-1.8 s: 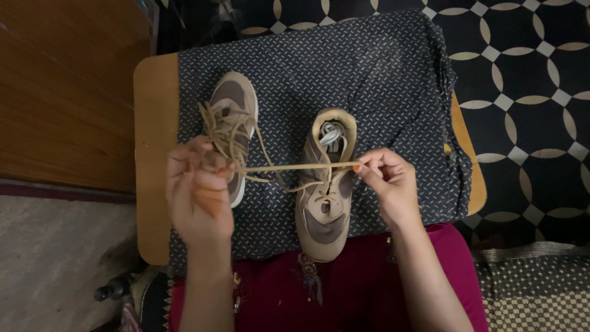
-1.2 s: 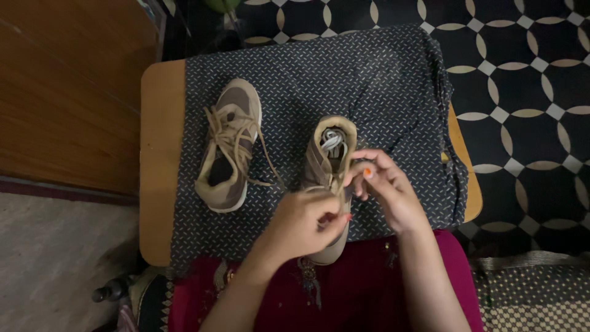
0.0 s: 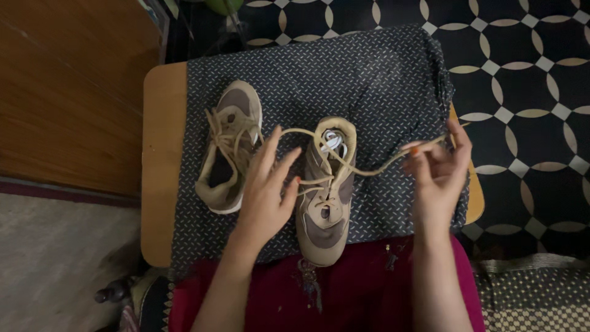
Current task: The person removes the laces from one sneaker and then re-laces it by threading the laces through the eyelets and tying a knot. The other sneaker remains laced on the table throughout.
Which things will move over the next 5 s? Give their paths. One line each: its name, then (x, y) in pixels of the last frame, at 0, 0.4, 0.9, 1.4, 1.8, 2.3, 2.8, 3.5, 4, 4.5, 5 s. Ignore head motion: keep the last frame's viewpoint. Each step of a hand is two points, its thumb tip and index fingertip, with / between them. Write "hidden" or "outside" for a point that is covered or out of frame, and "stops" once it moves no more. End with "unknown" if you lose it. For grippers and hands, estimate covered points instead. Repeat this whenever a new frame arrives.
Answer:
tan shoelace: (350, 168) (339, 170) (330, 177) (309, 164) (332, 180) (316, 178) (323, 185) (326, 182) stops
left hand: (297, 177)/(297, 148) (328, 190)/(331, 163) (328, 192)/(324, 165) (265, 160)/(262, 146) (326, 185)/(326, 171) (316, 179)/(316, 173) (325, 186)/(322, 180) (331, 188)/(333, 182) (330, 189)/(333, 182) (330, 189)/(332, 181) (334, 197)/(337, 186)
right hand: (417, 151)/(440, 126) (356, 174)/(362, 160) (337, 191)/(335, 175) (366, 173)/(358, 164) (349, 175)/(349, 170) (346, 177)/(340, 161) (345, 183)/(351, 179) (354, 181)/(358, 175) stops

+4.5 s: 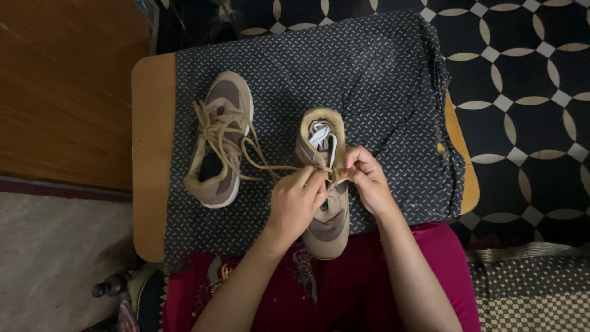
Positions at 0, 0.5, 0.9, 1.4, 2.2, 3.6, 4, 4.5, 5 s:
tan shoelace: (320, 173) (320, 173) (321, 173) (322, 172) (321, 170) (309, 174) (328, 184) (353, 189) (344, 183)
left hand: (323, 182)/(324, 174) (327, 189)/(330, 178) (329, 187)/(331, 178) (326, 184)/(328, 174) (331, 185)/(325, 175) (278, 159)/(281, 152) (325, 189)/(307, 179) (313, 182)/(317, 166) (330, 185)/(319, 185)
right hand: (345, 172)/(349, 166) (346, 173)/(349, 167) (344, 172)/(348, 166) (342, 181)/(341, 182) (352, 193)/(352, 195) (333, 190)/(337, 181) (345, 188)/(339, 187) (580, 218)/(563, 227) (373, 164)/(417, 120)

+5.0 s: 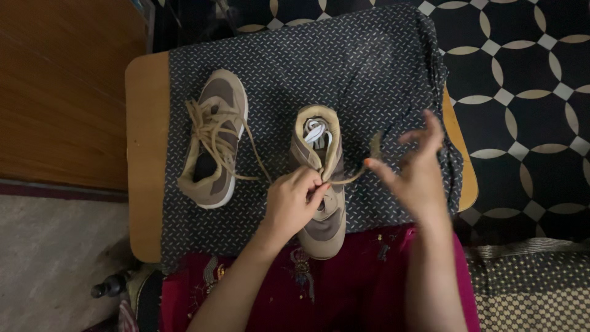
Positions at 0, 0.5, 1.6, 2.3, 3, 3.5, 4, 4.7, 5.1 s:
beige and brown sneaker: (320, 182) (320, 182) (319, 179) (318, 180) (318, 180) (318, 181) (318, 182) (317, 174) (314, 149)
tan shoelace: (341, 182) (335, 181) (346, 178) (337, 192) (341, 190) (338, 177) (322, 182) stops
left hand: (327, 184)/(315, 185) (325, 189)/(319, 174) (327, 183)/(328, 170) (326, 185)/(324, 167) (329, 183)/(326, 171) (293, 166)/(296, 148) (298, 171)/(281, 157) (311, 181)/(290, 148) (324, 188)/(298, 141)
right hand: (370, 162)/(414, 118) (339, 191)/(341, 181) (396, 176)/(390, 166) (381, 225)/(379, 223) (384, 212)/(381, 212) (406, 158)/(407, 150) (339, 162)/(347, 151) (336, 164)/(336, 147) (334, 163)/(345, 132)

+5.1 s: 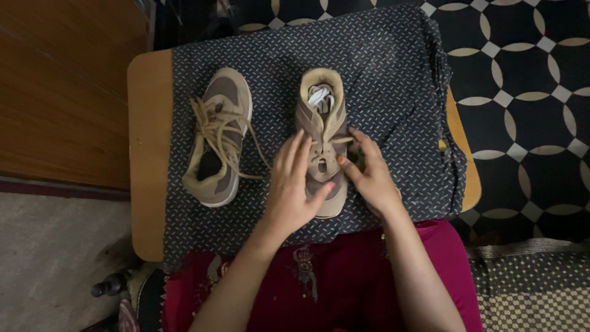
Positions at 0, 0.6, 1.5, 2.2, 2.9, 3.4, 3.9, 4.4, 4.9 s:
beige and brown sneaker: (322, 144) (329, 154) stops
tan shoelace: (330, 143) (330, 143) (346, 144) (343, 166) stops
left hand: (331, 184)/(305, 136) (330, 197)/(306, 143) (346, 212)/(322, 146) (237, 277)/(217, 250) (198, 239)/(191, 222) (206, 234)/(205, 217) (283, 251)/(275, 230) (293, 253)/(280, 219) (309, 213)/(288, 184)
right hand: (340, 159)/(351, 128) (333, 172)/(324, 163) (374, 146)/(376, 137) (370, 256)/(379, 226) (421, 186)/(412, 174) (408, 178)/(402, 153) (378, 198)/(376, 194) (386, 181)/(388, 175) (431, 164)/(466, 156)

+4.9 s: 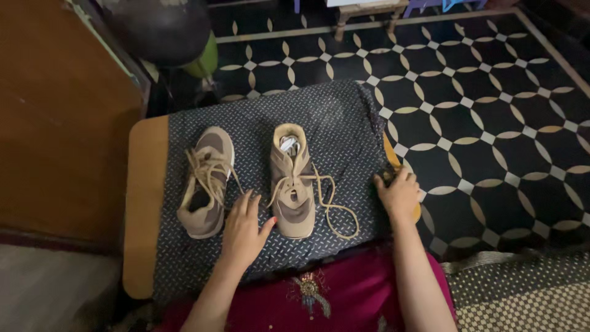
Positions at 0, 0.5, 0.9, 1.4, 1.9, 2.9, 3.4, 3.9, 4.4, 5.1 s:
beige and brown sneaker: (292, 181) (292, 181) (292, 181) (292, 181) (292, 181) (274, 151) (277, 152) (282, 166) (281, 164) (286, 185)
left hand: (274, 218)/(255, 195) (273, 203)/(261, 184) (116, 208)/(89, 211) (122, 219)/(122, 239) (122, 231)/(111, 243) (278, 205)/(268, 188) (290, 201)/(268, 175) (285, 202)/(271, 186) (281, 187)/(263, 169) (279, 193)/(269, 182)
right hand: (377, 178)/(404, 170) (388, 165)/(407, 177) (386, 172)/(406, 180) (385, 167)/(405, 175) (386, 167)/(401, 173) (311, 173)/(313, 172) (318, 170)/(318, 178) (318, 171)/(319, 177) (310, 165)/(309, 166) (314, 171)/(317, 177)

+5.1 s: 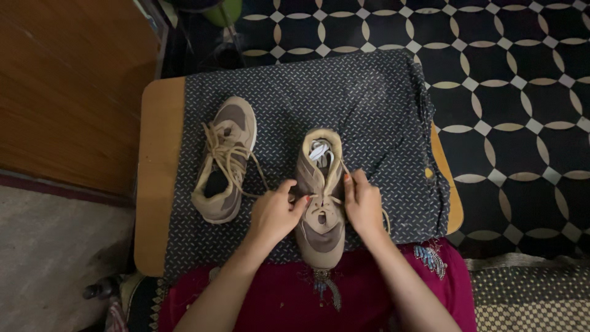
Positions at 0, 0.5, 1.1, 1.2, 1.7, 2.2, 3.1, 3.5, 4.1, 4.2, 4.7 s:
tan shoelace: (324, 197) (323, 185) (326, 182) (332, 178) (319, 195) (315, 196) (322, 196) (322, 196) (321, 195) stops
left hand: (306, 198)/(295, 182) (314, 183)/(322, 167) (310, 185)/(315, 170) (308, 187)/(313, 174) (306, 191)/(304, 188) (305, 195)/(306, 196) (306, 194)/(306, 192) (307, 194)/(305, 192) (309, 194)/(307, 190) stops
right hand: (348, 176)/(349, 182) (329, 185)/(324, 176) (328, 189)/(325, 176) (340, 181)/(334, 173) (323, 197)/(325, 204) (323, 195)/(328, 193) (343, 180)/(342, 181) (343, 181)/(342, 181) (335, 189)/(332, 175) (331, 191)/(328, 175) (327, 193)/(326, 178)

